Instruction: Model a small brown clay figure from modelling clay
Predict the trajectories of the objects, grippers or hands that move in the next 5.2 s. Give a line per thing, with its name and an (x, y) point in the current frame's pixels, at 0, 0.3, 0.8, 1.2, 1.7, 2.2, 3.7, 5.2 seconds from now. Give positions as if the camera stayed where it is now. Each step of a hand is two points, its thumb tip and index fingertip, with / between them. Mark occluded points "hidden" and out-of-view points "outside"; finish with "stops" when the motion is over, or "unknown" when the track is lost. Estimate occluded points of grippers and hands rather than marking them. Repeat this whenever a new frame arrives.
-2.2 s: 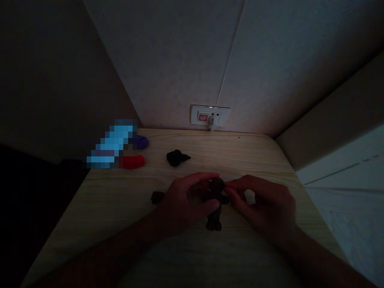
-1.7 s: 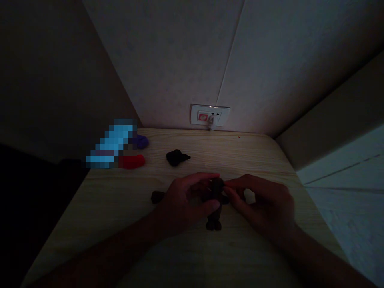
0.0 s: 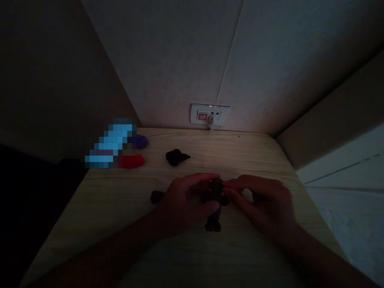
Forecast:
left hand: (221, 207)/(221, 178) (221, 208)/(221, 177) (218, 195)/(219, 185) stops
right hand: (225, 188)/(221, 190) (225, 190)/(220, 189) (224, 197)/(214, 197) (222, 199)/(216, 197) (224, 198)/(221, 199) (224, 197)/(220, 198) (225, 197)/(219, 196) (223, 200)/(218, 199)

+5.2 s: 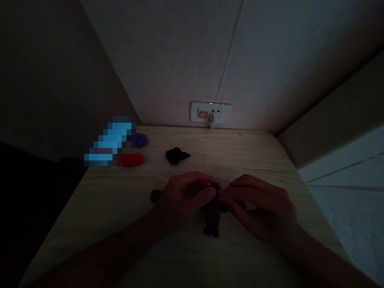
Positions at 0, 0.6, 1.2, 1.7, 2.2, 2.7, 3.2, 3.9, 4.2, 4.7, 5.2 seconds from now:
left hand: (219, 191)/(220, 186) (221, 194)/(220, 186) (222, 195)/(221, 187) (222, 194)/(220, 187) (222, 193)/(220, 187) (222, 193)/(220, 187) (222, 193)/(220, 188) (214, 184)/(217, 181) (216, 184)/(216, 181) (214, 186)/(216, 179) (204, 177)/(207, 170)
right hand: (224, 199)/(218, 198) (223, 198)/(220, 198) (222, 201)/(219, 198) (223, 200)/(219, 198) (224, 199)/(221, 200) (225, 198)/(222, 200) (225, 197)/(221, 201) (227, 189)/(224, 189) (224, 193)/(220, 188) (221, 195)/(219, 177) (221, 191)/(218, 181)

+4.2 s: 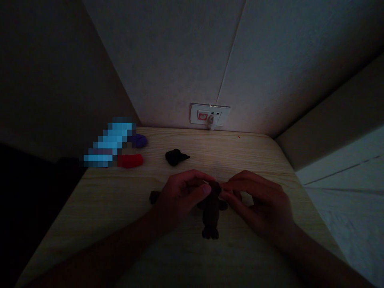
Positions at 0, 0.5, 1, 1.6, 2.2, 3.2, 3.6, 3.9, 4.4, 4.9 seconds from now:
black clay lump: (175, 157) (175, 157) (175, 157) (175, 157) (175, 157) (183, 156) (181, 156) (179, 157) stops
left hand: (215, 186)/(215, 183) (213, 187)/(215, 180) (203, 178)/(206, 171) (188, 167)/(196, 168) (177, 124)/(182, 124) (193, 157)/(195, 154) (190, 156)/(190, 162) stops
right hand: (223, 194)/(219, 190) (220, 197)/(218, 178) (220, 192)/(217, 183) (215, 194)/(211, 187) (220, 180)/(213, 177) (191, 155)/(193, 159) (193, 156)/(194, 161) (192, 156)/(194, 162) (189, 161)/(186, 157) (191, 159)/(191, 163)

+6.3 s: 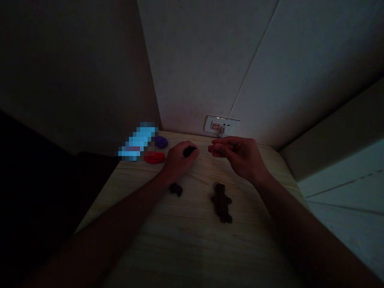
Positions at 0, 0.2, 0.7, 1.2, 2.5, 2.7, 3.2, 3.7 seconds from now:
tiny black clay piece: (212, 149) (212, 147) (222, 151) (227, 154) hidden hidden hidden hidden
left hand: (197, 151)/(198, 152) (199, 154)/(201, 152) (202, 150)/(203, 148) (225, 144)/(225, 149) (229, 156)/(230, 162) (226, 147)/(231, 151) (197, 103)/(224, 100) unknown
right hand: (211, 145)/(212, 146) (211, 145)/(213, 150) (222, 154)/(221, 149) (231, 152)/(224, 155) (229, 159)/(230, 157) (230, 159)/(228, 159) (211, 150)/(195, 123) (370, 54)/(308, 25)

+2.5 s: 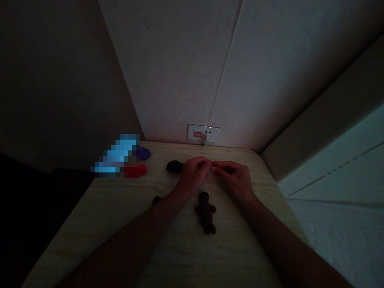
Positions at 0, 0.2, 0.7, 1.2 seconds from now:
left hand: (212, 163)/(213, 169) (207, 155)/(213, 158) (173, 113)/(200, 110) (294, 108)/(305, 88)
right hand: (211, 166)/(213, 164) (211, 167)/(211, 166) (179, 164)/(168, 135) (298, 75)/(257, 48)

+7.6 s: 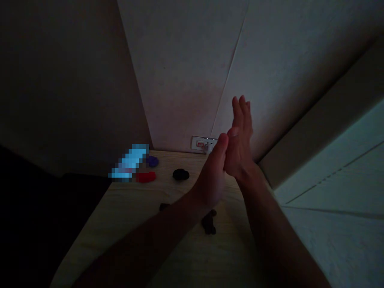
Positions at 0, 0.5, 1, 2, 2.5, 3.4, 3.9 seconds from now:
tiny black clay piece: hidden hidden hidden hidden hidden (213, 132) (220, 127)
left hand: (227, 130)/(250, 120) (219, 124)/(245, 123) (190, 116)/(216, 115) (242, 149)/(256, 146) (225, 127)/(219, 129) (220, 129)/(217, 117) (221, 123)/(221, 124)
right hand: (232, 134)/(231, 98) (228, 129)/(211, 99) unknown

